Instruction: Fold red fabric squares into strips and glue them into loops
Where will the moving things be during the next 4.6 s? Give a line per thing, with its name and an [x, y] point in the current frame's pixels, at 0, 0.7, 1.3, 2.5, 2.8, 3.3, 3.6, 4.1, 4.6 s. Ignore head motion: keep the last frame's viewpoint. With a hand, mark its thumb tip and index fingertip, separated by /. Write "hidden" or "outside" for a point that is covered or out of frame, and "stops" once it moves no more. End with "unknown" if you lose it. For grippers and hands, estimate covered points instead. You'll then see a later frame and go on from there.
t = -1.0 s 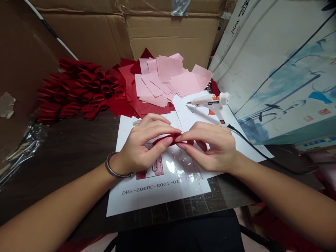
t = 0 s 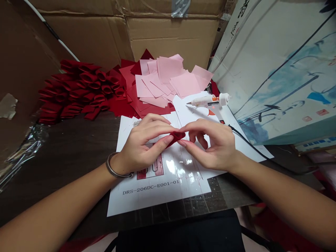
folded red fabric strip: [175, 137] [174, 137] [174, 133] [173, 123] [174, 123] [175, 121] [175, 119] [173, 120] [167, 130]
left hand: [172, 138]/[182, 135] [173, 140]/[185, 136] [173, 136]/[179, 131] [168, 123]/[166, 120] [168, 122]/[166, 120] [165, 119]/[162, 124] [153, 107]/[161, 115] [168, 122]/[164, 122] [170, 135]/[176, 124]
right hand: [181, 141]/[180, 135] [181, 140]/[184, 138] [181, 134]/[183, 133] [185, 121]/[189, 123] [185, 119]/[192, 123] [186, 117]/[193, 121] [185, 117]/[191, 118] [183, 119]/[188, 119] [174, 133]/[174, 126]

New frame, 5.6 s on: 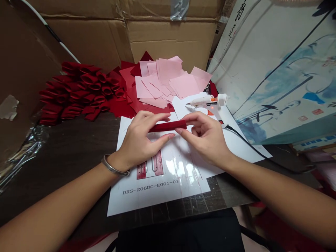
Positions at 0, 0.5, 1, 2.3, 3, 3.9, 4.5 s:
folded red fabric strip: [168, 126] [170, 126] [173, 122] [170, 130] [158, 116] [149, 111] [150, 111]
white hot glue gun: [209, 102] [209, 102] [209, 102] [209, 102] [210, 103] [200, 130] [195, 135]
left hand: [172, 134]/[171, 117] [172, 132]/[169, 121] [169, 130]/[168, 113] [171, 129]/[169, 129] [159, 114]/[160, 116] [150, 109]/[148, 111] [151, 109]/[149, 111]
right hand: [176, 130]/[180, 125] [176, 127]/[177, 119] [180, 124]/[182, 119] [181, 124]/[186, 112] [208, 117]/[218, 122] [199, 137]/[188, 131] [198, 137]/[187, 132]

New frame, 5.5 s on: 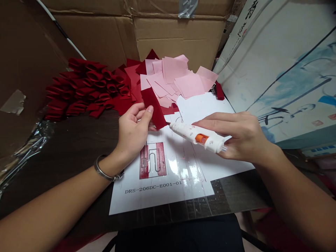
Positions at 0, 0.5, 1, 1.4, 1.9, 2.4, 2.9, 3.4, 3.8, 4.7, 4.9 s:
folded red fabric strip: [155, 109] [156, 109] [159, 111] stops
left hand: [156, 108]/[153, 108] [156, 108]/[154, 108] [159, 109]/[158, 110] stops

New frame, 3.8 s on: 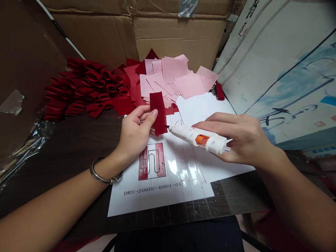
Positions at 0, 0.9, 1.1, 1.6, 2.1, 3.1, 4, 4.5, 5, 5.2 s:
folded red fabric strip: [159, 113] [159, 114] [159, 113] [161, 110] [162, 117] [170, 119] [179, 115] [173, 121] [178, 132] [177, 133]
white hot glue gun: [201, 139] [200, 138] [201, 137] [217, 100] [209, 105] stops
left hand: [159, 112]/[160, 111] [160, 112]/[159, 111] [160, 112]/[159, 112] [163, 112]/[156, 112] [165, 113]/[169, 114] [176, 126]/[167, 133] [174, 127]/[176, 118] [176, 128]/[173, 127] [181, 139]/[182, 139] [180, 137]/[182, 138]
right hand: [205, 139]/[195, 133] [205, 137]/[194, 133] [204, 138]/[194, 133] [207, 110]/[211, 111] [224, 96]/[240, 78] [175, 140]/[178, 143] [180, 131]/[183, 139] [177, 137]/[179, 142] [181, 135]/[180, 133] [183, 131]/[181, 132]

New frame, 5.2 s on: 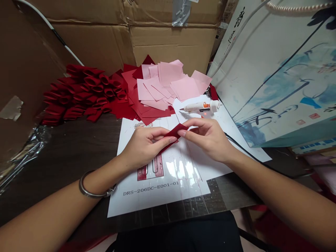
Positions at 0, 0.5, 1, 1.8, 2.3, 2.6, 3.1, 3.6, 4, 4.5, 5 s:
folded red fabric strip: [173, 134] [173, 131] [161, 131] [162, 134] [162, 138] [165, 140] [165, 140] [165, 140] [165, 140] [165, 139] [164, 135]
white hot glue gun: [203, 108] [203, 108] [203, 108] [201, 117] [191, 125] [191, 127] [191, 128] [190, 126] [189, 129] [205, 113] [207, 104]
left hand: [177, 138]/[178, 139] [172, 136]/[177, 129] [164, 129]/[165, 130] [163, 131]/[163, 133] [160, 131]/[159, 133] [162, 135]/[155, 142] [163, 137]/[155, 142] [162, 136]/[156, 142] [162, 136]/[156, 142] [161, 134]/[160, 134] [159, 140]/[165, 135]
right hand: [178, 132]/[177, 133] [182, 136]/[173, 135] [211, 117]/[219, 108] [199, 125]/[202, 131] [189, 134]/[192, 134] [190, 136]/[195, 137] [189, 139]/[204, 140] [189, 135]/[209, 137] [190, 140]/[199, 141] [202, 123]/[205, 126] [204, 112]/[206, 105]

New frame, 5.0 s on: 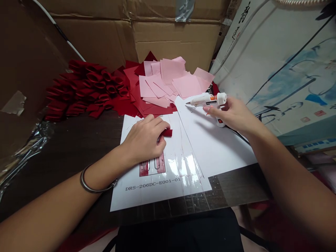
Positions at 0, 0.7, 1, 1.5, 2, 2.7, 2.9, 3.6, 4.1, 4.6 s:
folded red fabric strip: [166, 132] [178, 132] [179, 133] [181, 137] [180, 137] [181, 136] [181, 135] [182, 135] [179, 137] [179, 135]
left hand: [160, 137]/[167, 132] [170, 135]/[184, 125] [170, 137]/[186, 125] [173, 137]/[183, 135] [174, 136]/[183, 136] [177, 137]/[185, 135] [178, 137]/[188, 136] [177, 136]/[187, 135] [177, 140]/[185, 137] [175, 135]/[181, 135]
right hand: [206, 109]/[208, 103] [189, 138]/[184, 132] [187, 139]/[183, 138] [188, 136]/[184, 139] [187, 136]/[185, 141] [186, 137]/[185, 141] [187, 135]/[186, 143] [189, 133]/[187, 139] [185, 137]/[183, 140] [187, 135]/[183, 138]

